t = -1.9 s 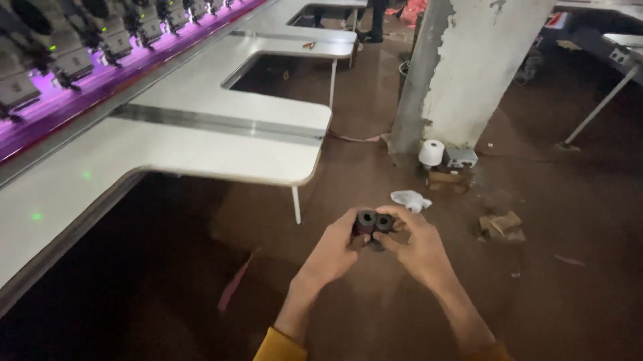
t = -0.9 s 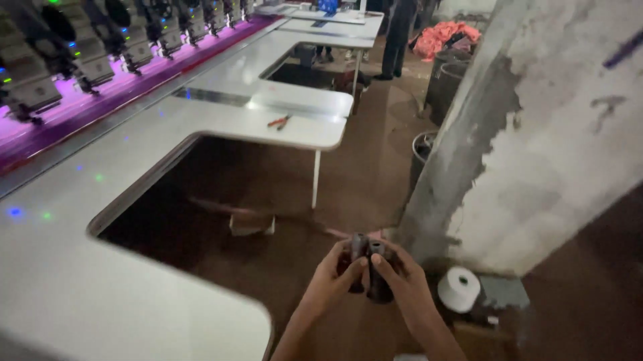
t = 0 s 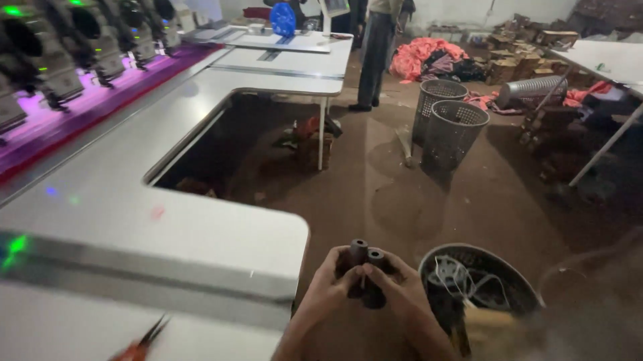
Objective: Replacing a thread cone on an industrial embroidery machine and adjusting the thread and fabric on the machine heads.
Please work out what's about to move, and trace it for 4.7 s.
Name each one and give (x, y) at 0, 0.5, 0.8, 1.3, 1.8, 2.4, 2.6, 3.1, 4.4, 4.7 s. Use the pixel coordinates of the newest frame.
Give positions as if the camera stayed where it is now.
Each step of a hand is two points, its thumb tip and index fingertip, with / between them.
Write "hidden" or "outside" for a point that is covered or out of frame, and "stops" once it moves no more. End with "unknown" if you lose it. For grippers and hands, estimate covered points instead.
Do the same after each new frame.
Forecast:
bunch of dark empty thread cones: (366, 271) (390, 163) (407, 125) (422, 88) (439, 78) (448, 71) hidden hidden hidden hidden
left hand: (361, 269)/(357, 253) (387, 155)/(387, 151) (404, 119)/(406, 116) (420, 82)/(422, 80) (434, 80)/(436, 76) (447, 68)/(450, 62) (431, 65)/(433, 61) (371, 62)/(365, 57) (285, 180)/(279, 184) (297, 246)/(291, 255)
right hand: (368, 268)/(368, 252) (391, 162)/(393, 157) (408, 126)/(409, 122) (423, 90)/(426, 89) (438, 76)/(441, 77) (451, 67)/(456, 61) (434, 68)/(434, 66) (371, 73)/(367, 70) (277, 169)/(266, 170) (281, 229)/(269, 235)

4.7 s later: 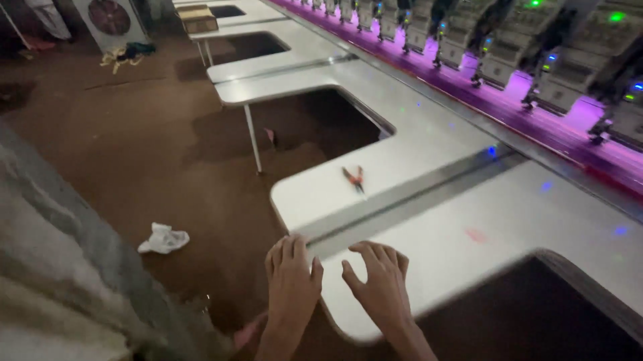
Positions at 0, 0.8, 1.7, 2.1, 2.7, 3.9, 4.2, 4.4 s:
left hand: (317, 260)/(311, 241) (242, 139)/(237, 128) (188, 64)/(184, 56) (176, 45)/(173, 39) (157, 23)/(154, 16) (200, 8)/(201, 4) (221, 5)/(223, 2) (235, 5)/(237, 2)
right hand: (347, 266)/(351, 252) (255, 143)/(261, 139) (202, 69)/(205, 67) (187, 47)/(189, 44) (166, 28)/(168, 24) (201, 10)/(203, 8) (223, 12)/(226, 11) (238, 14)/(241, 12)

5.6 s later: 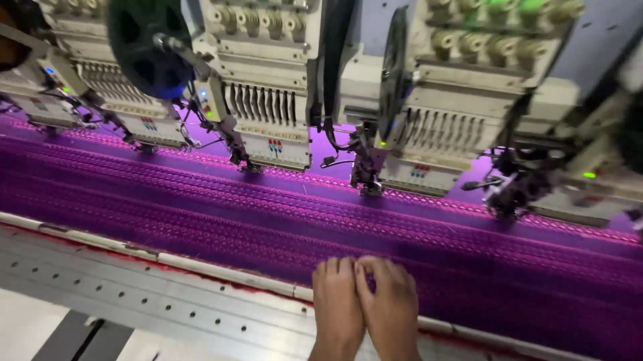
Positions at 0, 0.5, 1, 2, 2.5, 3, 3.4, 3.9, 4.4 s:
left hand: (354, 271)/(355, 266) (321, 189)/(325, 189) (326, 201)/(330, 191) (377, 201)/(377, 204) (388, 218)/(389, 228) (401, 246)/(409, 253) (393, 218)/(398, 229) (406, 231)/(409, 244) (441, 225)/(437, 228)
right hand: (358, 270)/(358, 269) (335, 212)/(335, 210) (373, 228)/(369, 223) (392, 202)/(391, 205) (385, 238)/(389, 245) (404, 206)/(397, 208) (400, 189)/(395, 195) (448, 240)/(440, 234) (456, 256)/(450, 249)

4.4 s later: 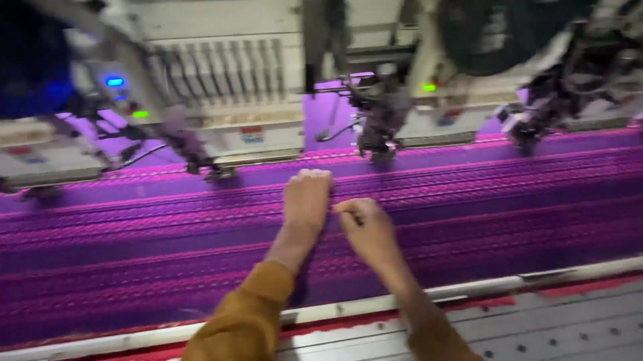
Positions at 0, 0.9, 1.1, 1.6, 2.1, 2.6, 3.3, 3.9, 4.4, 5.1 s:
left hand: (327, 181)/(324, 186) (308, 184)/(307, 185) (320, 188)/(318, 187) (301, 190)/(297, 190) (305, 191)/(307, 209) (307, 188)/(306, 189) (206, 308)/(203, 312) (194, 303)/(204, 294) (215, 294)/(219, 292) (215, 296)/(215, 294)
right hand: (343, 215)/(336, 209) (352, 223)/(342, 217) (350, 226)/(342, 221) (349, 230)/(340, 224) (346, 231)/(338, 223) (315, 186)/(310, 184) (303, 234)/(296, 235) (226, 297)/(230, 299) (222, 297)/(244, 289) (224, 294)/(231, 300)

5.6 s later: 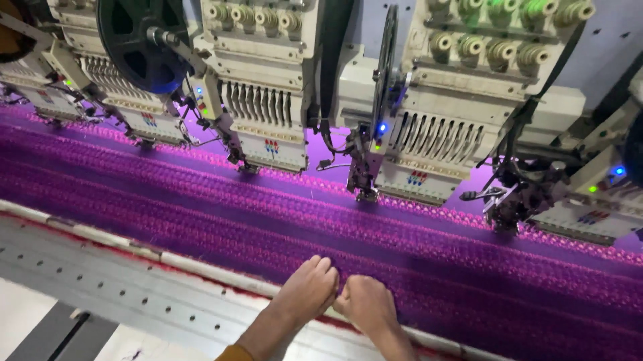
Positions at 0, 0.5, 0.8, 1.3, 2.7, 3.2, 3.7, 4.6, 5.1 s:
left hand: (338, 289)/(331, 289) (336, 279)/(335, 278) (331, 295)/(338, 294) (332, 278)/(330, 281) (617, 289)/(619, 307) outside outside outside outside
right hand: (342, 299)/(351, 305) (341, 296)/(348, 303) (336, 291)/(343, 300) (346, 284)/(350, 296) (629, 348)/(603, 346) outside outside outside outside

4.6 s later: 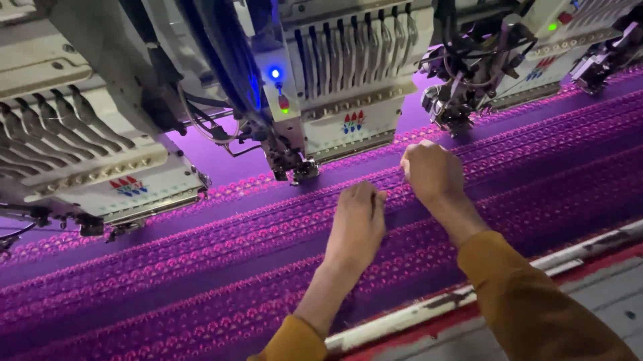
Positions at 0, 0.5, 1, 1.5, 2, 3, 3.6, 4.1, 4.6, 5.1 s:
left hand: (383, 194)/(379, 203) (379, 184)/(383, 195) (378, 188)/(379, 194) (374, 210)/(380, 197) (289, 273)/(299, 267) (62, 326)/(73, 337) (95, 271)/(100, 268) (91, 264)/(86, 262) (47, 323)/(54, 321) outside
right hand: (406, 164)/(406, 165) (405, 140)/(402, 143) (404, 150)/(404, 150) (392, 200)/(387, 198) (313, 258)/(310, 264) (120, 335)/(122, 348) (104, 345)/(123, 358) (117, 337)/(126, 347) (134, 331)/(149, 331) outside

